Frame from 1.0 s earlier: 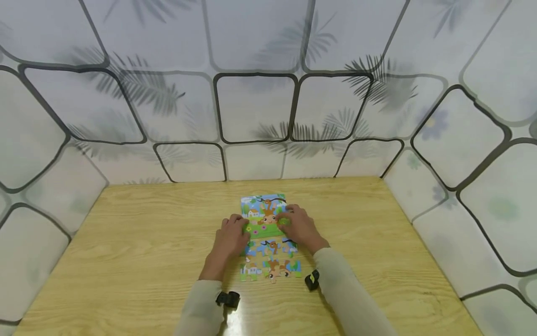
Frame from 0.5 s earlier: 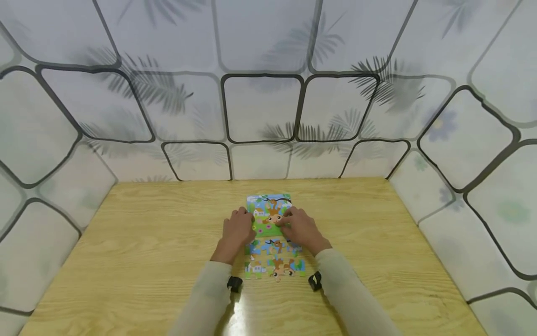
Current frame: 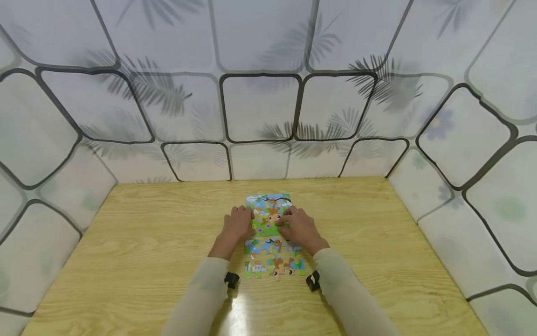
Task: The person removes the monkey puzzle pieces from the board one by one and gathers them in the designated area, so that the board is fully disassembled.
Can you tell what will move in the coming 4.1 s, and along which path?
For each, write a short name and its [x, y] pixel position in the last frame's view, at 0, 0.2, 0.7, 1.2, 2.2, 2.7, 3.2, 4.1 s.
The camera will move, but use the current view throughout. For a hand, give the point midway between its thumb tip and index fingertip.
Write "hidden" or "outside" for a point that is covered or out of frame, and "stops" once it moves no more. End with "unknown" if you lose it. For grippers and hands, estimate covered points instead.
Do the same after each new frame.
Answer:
green jigsaw piece with flowers: [258, 228] [258, 226] [256, 231] [255, 262] [254, 293] stops
left hand: [254, 225] [254, 224] [253, 235] [250, 257] [249, 287] [258, 252] [264, 226] [268, 225]

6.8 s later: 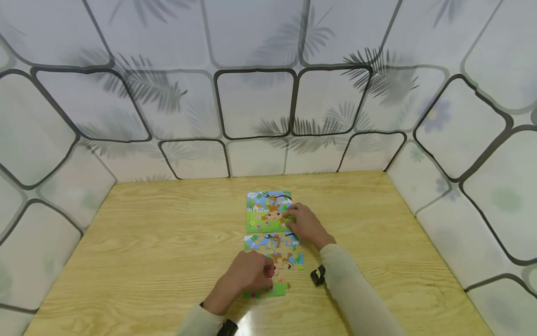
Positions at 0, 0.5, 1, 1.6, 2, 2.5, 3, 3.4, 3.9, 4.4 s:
green corner jigsaw piece: [285, 224] [285, 224] [285, 224] [285, 224] [285, 224] [287, 221] [285, 223] [284, 228] [288, 257] [300, 282]
left hand: [270, 280] [276, 265] [277, 229] [281, 221] [281, 222] [281, 217] [276, 223] [277, 228] [288, 248] [299, 273]

